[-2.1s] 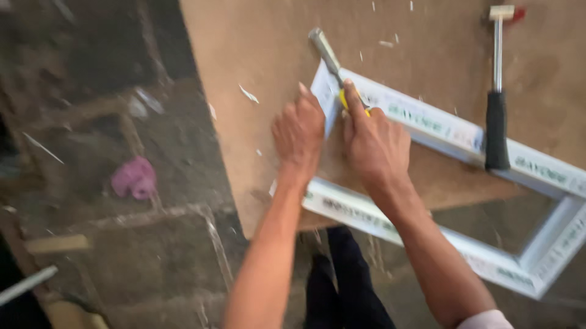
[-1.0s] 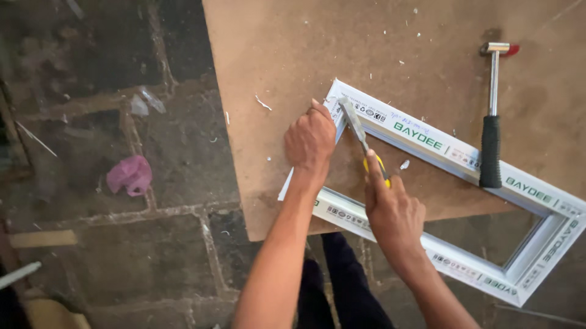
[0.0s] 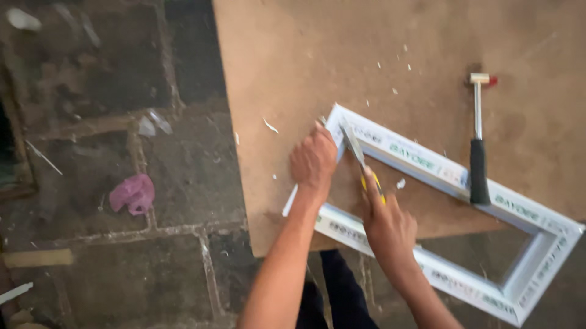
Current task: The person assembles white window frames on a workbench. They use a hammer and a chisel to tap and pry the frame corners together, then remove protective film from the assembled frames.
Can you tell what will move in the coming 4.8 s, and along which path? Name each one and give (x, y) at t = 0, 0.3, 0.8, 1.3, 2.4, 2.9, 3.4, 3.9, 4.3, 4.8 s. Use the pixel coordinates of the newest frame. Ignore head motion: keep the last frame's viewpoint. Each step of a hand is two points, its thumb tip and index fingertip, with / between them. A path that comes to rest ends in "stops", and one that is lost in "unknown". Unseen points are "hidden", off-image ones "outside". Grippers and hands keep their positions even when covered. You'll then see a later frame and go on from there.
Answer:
white rectangular window frame: (432, 214) (430, 213) (432, 210) (425, 198) (453, 227) (408, 225) (372, 185) (395, 91) (395, 118) (448, 187)
chisel with yellow and black handle: (365, 174) (369, 176) (376, 165) (350, 140) outside (522, 279) (532, 212) (408, 195) (434, 239) (529, 261)
left hand: (316, 117)/(321, 140) (318, 118)/(320, 140) (317, 115)/(320, 138) (314, 116)/(317, 137) (328, 125)/(314, 140) (321, 149)/(299, 166) (249, 159)/(241, 187) (379, 265)/(369, 275) (359, 166)/(369, 152) (435, 237)/(441, 223)
right hand: (364, 188)/(365, 160) (366, 185)/(368, 156) (372, 181)/(375, 154) (357, 177)/(358, 148) outside (513, 275)/(522, 282) (515, 225)/(515, 219) (402, 209)/(422, 204) (420, 256)/(432, 252) (513, 260)/(508, 257)

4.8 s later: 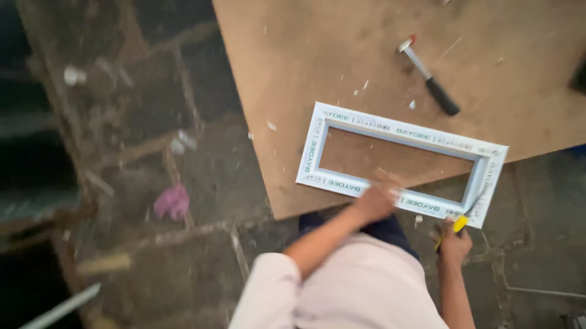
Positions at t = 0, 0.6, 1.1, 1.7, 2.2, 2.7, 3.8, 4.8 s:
white rectangular window frame: (399, 164) (396, 167) (399, 152) (397, 169) (411, 161) (413, 173) (416, 146) (381, 172)
chisel with yellow and black handle: (464, 218) (480, 207) (492, 180) (495, 179) (393, 228) (391, 252) (408, 217) (412, 209)
red-tipped hammer with black grip: (428, 79) (428, 79) (428, 79) (428, 79) (428, 79) hidden (444, 214) (456, 254)
left hand: (390, 202)/(394, 191) (301, 208)/(296, 191) (308, 214)/(308, 197) (323, 216)/(323, 203) (327, 203)/(325, 198) (390, 259)/(396, 237) (397, 225)/(409, 206) (407, 215)/(412, 197)
right hand: (451, 216)/(451, 217) (467, 197)/(471, 196) (478, 169)/(483, 167) (477, 185)/(480, 193) (399, 234)/(405, 225) (392, 258)/(401, 245) (455, 225)/(444, 219) (463, 265)/(468, 249)

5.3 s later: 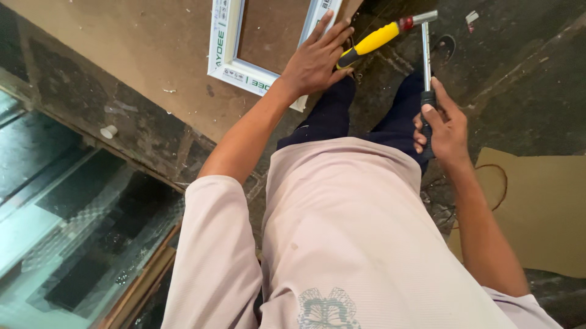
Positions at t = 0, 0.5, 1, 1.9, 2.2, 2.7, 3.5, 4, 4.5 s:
white rectangular window frame: (275, 38) (274, 34) (272, 28) (276, 8) outside outside (276, 11) (280, 6) (283, 3)
chisel with yellow and black handle: (355, 53) (352, 53) (344, 61) (346, 55) (346, 56) (340, 60) (346, 65) (350, 69) (348, 75)
red-tipped hammer with black grip: (428, 89) (447, 79) (421, 99) (433, 83) (432, 85) (418, 80) (429, 88) (439, 87) (446, 103)
left hand: (351, 71)/(342, 45) (350, 72)/(338, 47) (345, 73)/(342, 36) (344, 71)/(331, 54) (344, 70)/(333, 53) (338, 81)/(333, 52) (344, 84)/(341, 56) (344, 87)/(341, 63) (342, 88)/(337, 66)
right hand: (426, 108)/(434, 78) (438, 103)/(449, 72) (423, 111)/(430, 86) (426, 102)/(439, 75) (432, 102)/(438, 73) (439, 98)/(427, 94) (417, 115)/(434, 79) (421, 116)/(439, 79) (426, 124)/(447, 92)

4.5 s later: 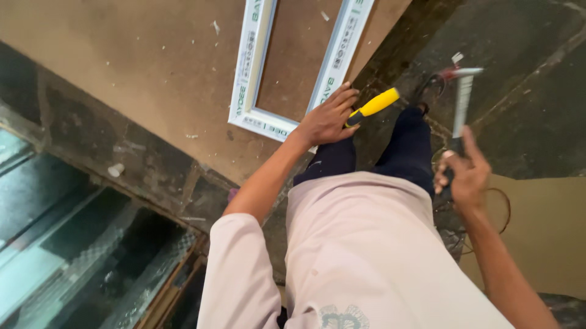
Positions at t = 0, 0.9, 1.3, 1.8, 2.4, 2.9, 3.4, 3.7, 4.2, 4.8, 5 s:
white rectangular window frame: (297, 59) (296, 60) (300, 57) (310, 42) (311, 49) (308, 55) (309, 56) (307, 54) (301, 27) (299, 14) (299, 27)
chisel with yellow and black handle: (361, 114) (363, 113) (367, 111) (369, 113) (366, 119) (366, 120) (369, 120) (363, 129) (261, 122) (291, 132) (294, 135)
red-tipped hammer with black grip: (458, 133) (450, 132) (465, 129) (469, 142) (467, 146) (455, 147) (445, 145) (453, 153) (331, 36) outside outside
left hand: (357, 127)/(350, 107) (360, 128)/(353, 108) (360, 131)/(353, 110) (361, 133)/(359, 106) (363, 133)/(359, 113) (362, 132)/(358, 115) (362, 136)/(356, 121) (360, 136)/(357, 120) (274, 128)/(268, 125) (297, 142)/(294, 144) (300, 146)/(299, 147)
right hand: (442, 154)/(457, 122) (440, 156)/(450, 123) (440, 163)/(455, 134) (441, 163)/(461, 133) (452, 165)/(474, 135) (443, 171)/(460, 137) (440, 172)/(450, 139) (436, 173)/(448, 142) (341, 63)/(336, 28) outside outside

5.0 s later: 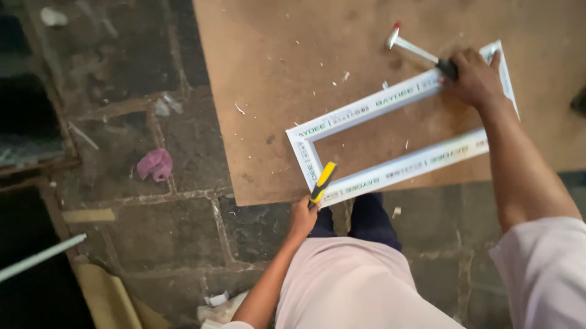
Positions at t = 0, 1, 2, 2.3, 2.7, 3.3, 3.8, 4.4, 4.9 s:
white rectangular window frame: (401, 128) (328, 109) (329, 90) (323, 93) (325, 94) (322, 89) (322, 88) (323, 94) (321, 93)
chisel with yellow and black handle: (319, 188) (383, 6) (335, 73) (328, 74) (324, 74) (335, 79) (331, 77) (332, 75) (327, 72)
red-tipped hammer with black grip: (438, 62) (391, 97) stops
left hand: (318, 201)/(314, 200) (329, 37)/(325, 28) (298, 60)/(282, 61) (298, 56)/(282, 60) stops
right hand: (441, 80)/(453, 57) (411, 94)/(424, 85) (342, 83)/(339, 66) (337, 84)/(333, 68) (330, 80)/(326, 62) (345, 89)/(341, 73) (339, 87)/(335, 71) (340, 85)/(333, 68) (335, 84)/(328, 66)

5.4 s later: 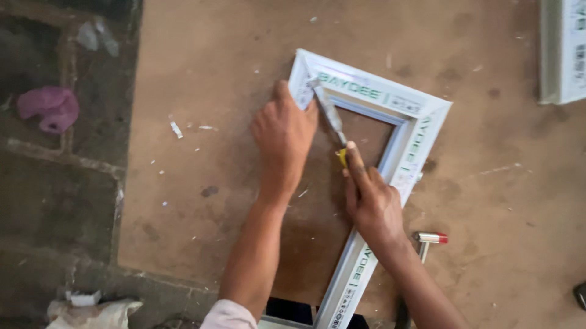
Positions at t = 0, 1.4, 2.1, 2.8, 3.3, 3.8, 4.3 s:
white rectangular window frame: (334, 201) (357, 214) (355, 213) (348, 207) (348, 209) (348, 207) (348, 204)
chisel with yellow and black handle: (344, 152) (371, 186) (373, 183) (367, 171) (368, 181) (359, 175) (351, 177)
left hand: (313, 102)/(288, 99) (345, 133)/(321, 129) (346, 137)/(320, 124) (342, 132)/(313, 121) (335, 132)/(312, 124) (333, 128)/(310, 120) (327, 123)/(307, 122)
right hand: (350, 179)/(353, 149) (375, 210)/(380, 182) (373, 200)/(380, 170) (370, 195)/(377, 164) (373, 203)/(379, 174) (365, 197)/(370, 167) (356, 192)/(363, 162)

